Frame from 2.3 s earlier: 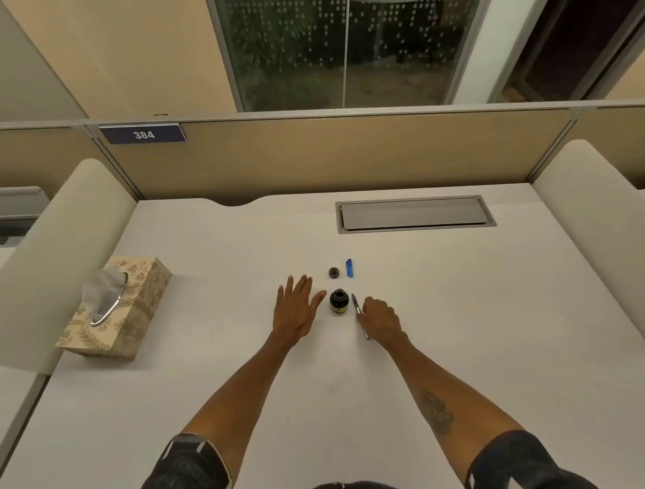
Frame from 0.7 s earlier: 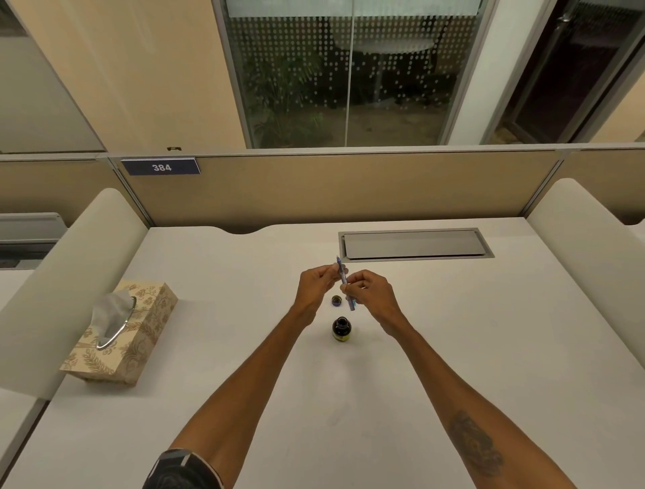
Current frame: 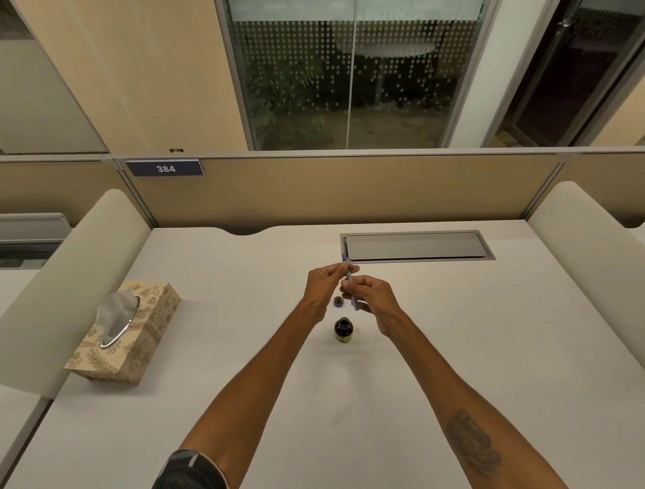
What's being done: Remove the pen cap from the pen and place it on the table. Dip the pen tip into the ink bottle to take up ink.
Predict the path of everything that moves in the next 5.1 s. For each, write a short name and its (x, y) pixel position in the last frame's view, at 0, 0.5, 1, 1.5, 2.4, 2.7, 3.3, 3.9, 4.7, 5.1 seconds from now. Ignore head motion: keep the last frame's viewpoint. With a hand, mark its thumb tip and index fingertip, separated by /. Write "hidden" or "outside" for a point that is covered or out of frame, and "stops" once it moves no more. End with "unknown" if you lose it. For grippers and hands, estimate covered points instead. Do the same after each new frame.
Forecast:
fountain pen with red-ended ink converter: (349, 270) (348, 270) (347, 270) (345, 269) (342, 264) (343, 262) (355, 274) (364, 304) (355, 311) (351, 314)
blue-silver pen barrel: hidden (358, 294) (358, 292) (355, 293) (356, 306) (368, 312) (382, 312) (401, 305) (380, 305) (372, 308)
left hand: (346, 264)/(355, 270) (342, 261)/(353, 266) (341, 260)/(351, 265) (340, 261)/(351, 266) (338, 254)/(349, 257) (335, 254)/(344, 254) (347, 271)/(353, 271) (318, 316)/(327, 300) (335, 320)/(336, 309) (346, 327)/(341, 313)
right hand: (344, 280)/(344, 285) (353, 271)/(343, 274) (350, 273)/(342, 277) (349, 275)/(342, 276) (355, 288)/(343, 286) (366, 286)/(351, 291) (375, 288)/(371, 287) (389, 297)/(384, 298) (367, 299)/(366, 302) (359, 303)/(358, 306)

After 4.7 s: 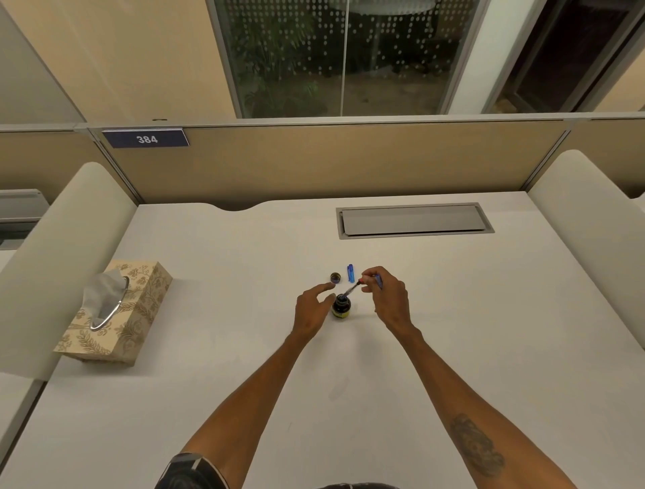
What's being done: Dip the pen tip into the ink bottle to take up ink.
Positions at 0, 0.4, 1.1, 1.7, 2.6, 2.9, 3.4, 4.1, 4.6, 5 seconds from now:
blue-silver pen barrel: (379, 281) (371, 285) (375, 282) (394, 271) (374, 271) (373, 271) (371, 275) stops
left hand: (333, 297)/(334, 286) (344, 304)/(338, 290) (348, 296)/(345, 292) stops
right hand: (366, 276)/(364, 279) (357, 279)/(356, 282) (358, 279)/(359, 281) (377, 260)/(378, 265) (363, 283)/(363, 278) (362, 285)/(363, 280) (359, 281)/(363, 284) (355, 287)/(362, 285) stops

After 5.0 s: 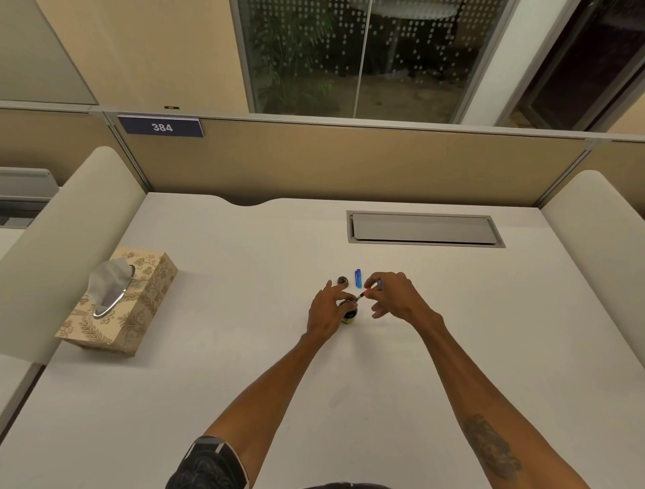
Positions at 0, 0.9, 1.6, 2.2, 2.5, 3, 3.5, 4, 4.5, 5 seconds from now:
left hand: (353, 302)/(353, 298) (353, 300)/(353, 297) (354, 299)/(354, 298) (354, 299)/(354, 296) (354, 299)/(354, 296) (354, 299)/(354, 296) (354, 298)/(355, 296) (354, 298)/(355, 297) (352, 295)/(351, 285) (336, 294)/(340, 286)

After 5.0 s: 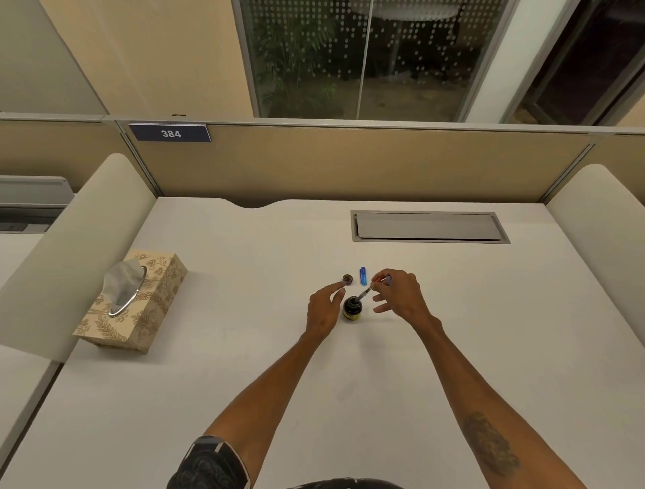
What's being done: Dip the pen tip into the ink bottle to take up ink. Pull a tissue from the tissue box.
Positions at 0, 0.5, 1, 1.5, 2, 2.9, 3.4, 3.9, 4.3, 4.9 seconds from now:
fountain pen with red-ended ink converter: (365, 292) (366, 294) (366, 293) (370, 290) (362, 261) (291, 263) (220, 287) (165, 306) (154, 306) (150, 307)
blue-silver pen barrel: (388, 278) (391, 281) (392, 281) (405, 284) (392, 299) (336, 291) (280, 288) (204, 265) (158, 264) (141, 267)
left hand: (341, 290)/(345, 283) (337, 290)/(339, 285) (336, 290)/(337, 287) (333, 286)/(334, 286) (338, 278)/(340, 271) (284, 259)/(288, 256) (214, 282)/(221, 279) (155, 300)/(160, 296) (142, 300)/(146, 298) (139, 302)/(144, 299)
right hand: (374, 286)/(374, 285) (375, 287)/(375, 286) (376, 287)/(376, 286) (387, 288)/(385, 286) (381, 276)/(376, 272) (318, 277)/(315, 270) (258, 269)/(255, 263) (176, 272)/(176, 266) (142, 277)/(144, 259) (112, 281)/(132, 259)

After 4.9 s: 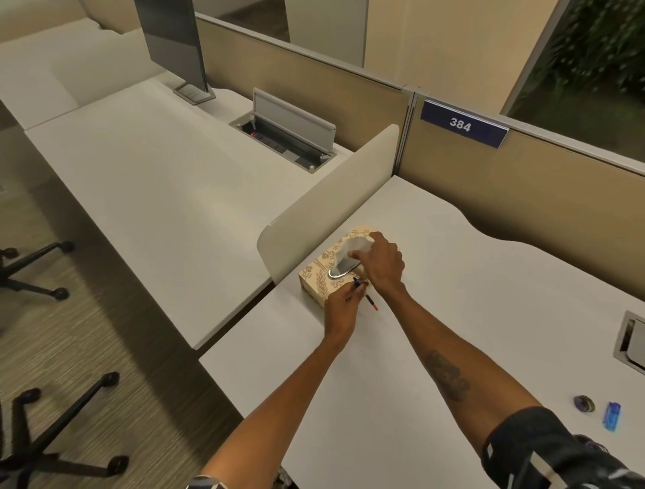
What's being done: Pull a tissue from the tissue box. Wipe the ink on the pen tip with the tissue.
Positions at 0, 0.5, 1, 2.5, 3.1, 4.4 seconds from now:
fountain pen with red-ended ink converter: (366, 294) (366, 294) (366, 294) (510, 341) (592, 376) outside
blue-silver pen barrel: (380, 254) (368, 249) (379, 236) (612, 313) outside outside
white tissue: (350, 253) (348, 258) (351, 252) (538, 296) outside outside
left hand: (362, 286)/(363, 282) (363, 287)/(363, 282) (364, 285)/(360, 280) (520, 336)/(512, 314) (604, 371)/(604, 364) outside
right hand: (351, 252)/(371, 239) (364, 249)/(359, 245) (372, 233)/(364, 231) (573, 308)/(577, 309) outside outside

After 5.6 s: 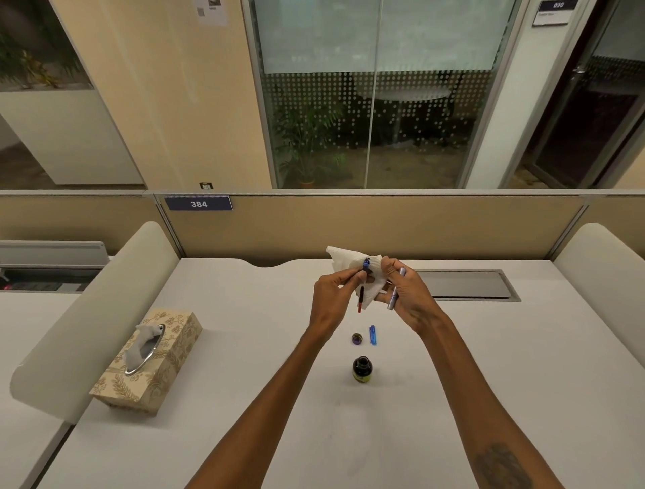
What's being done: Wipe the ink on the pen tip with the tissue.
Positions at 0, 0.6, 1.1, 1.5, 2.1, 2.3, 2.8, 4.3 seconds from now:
fountain pen with red-ended ink converter: (363, 286) (365, 297) (366, 295) (365, 297) (368, 297) (369, 296) (370, 298) (355, 279)
white tissue: (359, 270) (361, 277) (362, 273) (363, 276) (364, 274) (364, 274) (366, 274) (375, 282)
left hand: (362, 274)/(368, 273) (366, 281)/(368, 277) (369, 282)/(372, 277) (369, 285)/(372, 279) (374, 284)/(373, 277) (371, 283)/(374, 279) (375, 282)/(376, 279) (359, 274)/(359, 267)
right hand: (383, 262)/(373, 264) (373, 274)/(364, 274) (373, 269)/(367, 272) (372, 269)/(367, 274) (373, 265)/(368, 274) (377, 266)/(371, 275) (377, 265)/(370, 274) (383, 267)/(382, 268)

